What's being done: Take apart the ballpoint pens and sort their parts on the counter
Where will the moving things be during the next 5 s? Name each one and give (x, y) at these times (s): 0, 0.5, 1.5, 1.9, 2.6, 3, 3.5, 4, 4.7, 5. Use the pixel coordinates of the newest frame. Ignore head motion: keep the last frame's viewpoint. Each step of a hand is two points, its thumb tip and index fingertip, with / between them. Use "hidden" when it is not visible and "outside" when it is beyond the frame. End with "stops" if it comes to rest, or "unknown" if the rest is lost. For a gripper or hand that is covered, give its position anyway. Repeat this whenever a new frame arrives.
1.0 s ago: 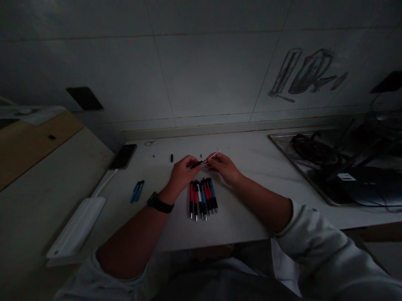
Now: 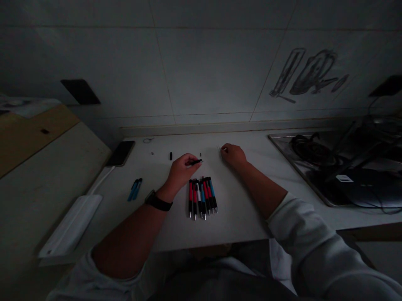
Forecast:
black pen grip section: (195, 162) (192, 160) (180, 152) (181, 152) (180, 152) (179, 151) (179, 151) (181, 153) (185, 155) (185, 155)
small pen spring: hidden hidden (184, 172) (184, 172) (184, 172) (185, 172) (184, 171) (238, 139) (233, 146) (232, 146)
small pen connector ring: (202, 161) (199, 157) (186, 149) (187, 149) (186, 148) (186, 147) (185, 148) (188, 151) (191, 153) (191, 153)
left hand: (200, 164)/(197, 162) (197, 161)/(194, 159) (186, 152)/(182, 151) (187, 153)/(183, 151) (186, 152)/(182, 150) (186, 152)/(182, 150) (185, 151)/(181, 150) (188, 154)/(184, 152) (191, 156)/(187, 154) (191, 157)/(187, 155)
right hand: (223, 150)/(222, 150) (225, 154)/(223, 153) (225, 155)/(223, 153) (225, 155)/(223, 154) (202, 163)/(198, 161) (187, 172)/(186, 171) (187, 171)/(186, 171) (237, 139)/(236, 139) (234, 147)/(233, 146) (233, 147)/(233, 146)

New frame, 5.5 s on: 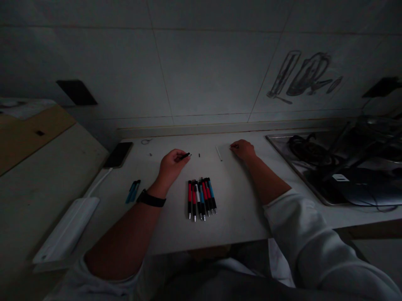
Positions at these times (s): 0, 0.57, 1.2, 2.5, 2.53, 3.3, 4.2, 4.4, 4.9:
black pen grip section: (184, 156) (184, 156) (180, 152) (179, 151) (179, 151) (192, 163) (200, 159) (199, 159) (199, 162)
small pen connector ring: (190, 155) (190, 153) (186, 149) (201, 153) (201, 153) hidden (200, 155) stops
left hand: (190, 158)/(186, 156) (191, 157)/(187, 155) (187, 152)/(182, 151) (185, 151)/(181, 150) (185, 151)/(182, 150) (196, 165)/(196, 163) (193, 160)/(193, 161) stops
right hand: (232, 148)/(231, 147) (240, 130)/(239, 129) (187, 150)/(188, 150) (204, 154)/(201, 153) (204, 154)/(201, 153) (197, 161)/(199, 165) (203, 162)/(203, 159) (204, 161)/(204, 164) (203, 161)/(203, 164)

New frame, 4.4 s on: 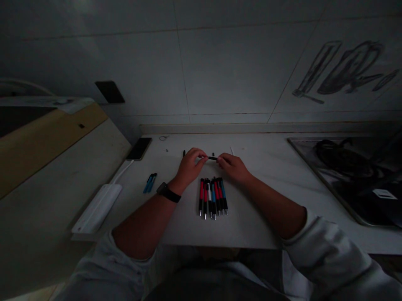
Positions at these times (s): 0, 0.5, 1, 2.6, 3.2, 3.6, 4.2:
black pen grip section: (213, 158) (213, 161) (206, 173) stops
silver pen tip: (207, 157) (207, 158) (206, 156) hidden (168, 149) stops
right hand: (218, 160)/(217, 163) (217, 160)/(217, 163) (212, 171)/(207, 170) (215, 171)/(212, 170) stops

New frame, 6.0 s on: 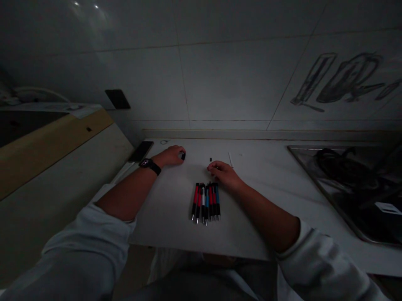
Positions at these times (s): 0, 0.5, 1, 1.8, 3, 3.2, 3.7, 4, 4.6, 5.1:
left hand: (181, 161)/(185, 154) (184, 162)/(189, 155) (182, 162)/(188, 154) (180, 162)/(189, 156) (168, 156)/(170, 154) (167, 156)/(170, 154) (167, 156)/(170, 154) (168, 154)/(173, 149) (203, 169)/(208, 164) (205, 172)/(210, 170)
right hand: (209, 169)/(209, 170) (208, 170)/(209, 171) (207, 171)/(208, 173) (207, 172)/(208, 174) (207, 173)/(208, 174) (208, 173)/(208, 174) (207, 173)/(208, 174) (207, 173)/(208, 174) (218, 187)/(219, 184) (221, 190)/(221, 186)

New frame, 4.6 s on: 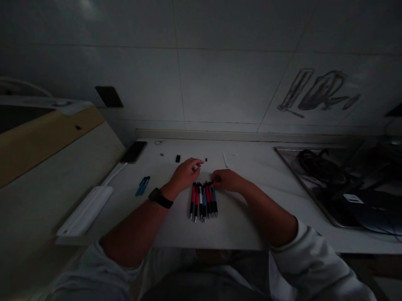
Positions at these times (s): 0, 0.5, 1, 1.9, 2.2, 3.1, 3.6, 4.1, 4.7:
blue ballpoint pen barrel: (214, 193) (218, 194) (211, 180) (203, 162) (203, 162) (202, 162) (202, 162) (202, 163) (193, 156)
black pen grip section: (215, 207) (219, 207) (218, 193) (213, 163) (213, 162) (215, 163) (213, 164) (216, 165) (226, 161)
left hand: (199, 169)/(204, 164) (201, 171)/(206, 170) (207, 176)/(208, 169) (194, 163)/(193, 162) (193, 161)/(192, 161) (193, 161)/(191, 161) (193, 162)/(192, 161) (193, 163)/(192, 162) (185, 155)/(184, 154)
right hand: (213, 186)/(214, 183) (216, 188)/(217, 185) (210, 173)/(209, 164) (215, 162)/(215, 166) (215, 162)/(215, 164) (213, 167)/(215, 163) (214, 164)/(214, 167) (213, 168)/(214, 163) (220, 161)/(220, 162)

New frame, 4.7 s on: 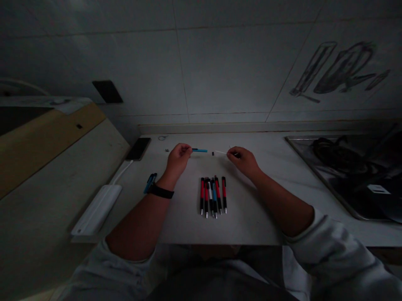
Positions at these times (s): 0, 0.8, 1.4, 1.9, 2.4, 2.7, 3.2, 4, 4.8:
blue ballpoint pen barrel: (200, 150) (199, 159) (168, 167) (160, 184) (154, 184) stops
black pen grip section: (235, 155) (234, 158) (232, 158) (231, 159) (231, 160) (226, 161) (213, 164) (207, 163) (205, 164)
white ink refill: (223, 153) (224, 156) (219, 155) (219, 157) (218, 157) (222, 151) (222, 153) (221, 157) (234, 151)
left hand: (191, 149)/(190, 149) (198, 158)/(199, 153) (171, 156)/(173, 155) (166, 175)/(163, 175) (160, 177)/(161, 175) (160, 175)/(159, 173) (214, 171)/(211, 163) (208, 166)/(206, 164) (207, 166)/(205, 163)
right hand: (228, 155)/(227, 156) (227, 158)/(226, 158) (226, 159)/(224, 159) (224, 160)/(223, 161) (224, 160)/(223, 161) (222, 158)/(223, 158) (217, 159)/(219, 161) (217, 160)/(217, 160) (236, 152)/(235, 150)

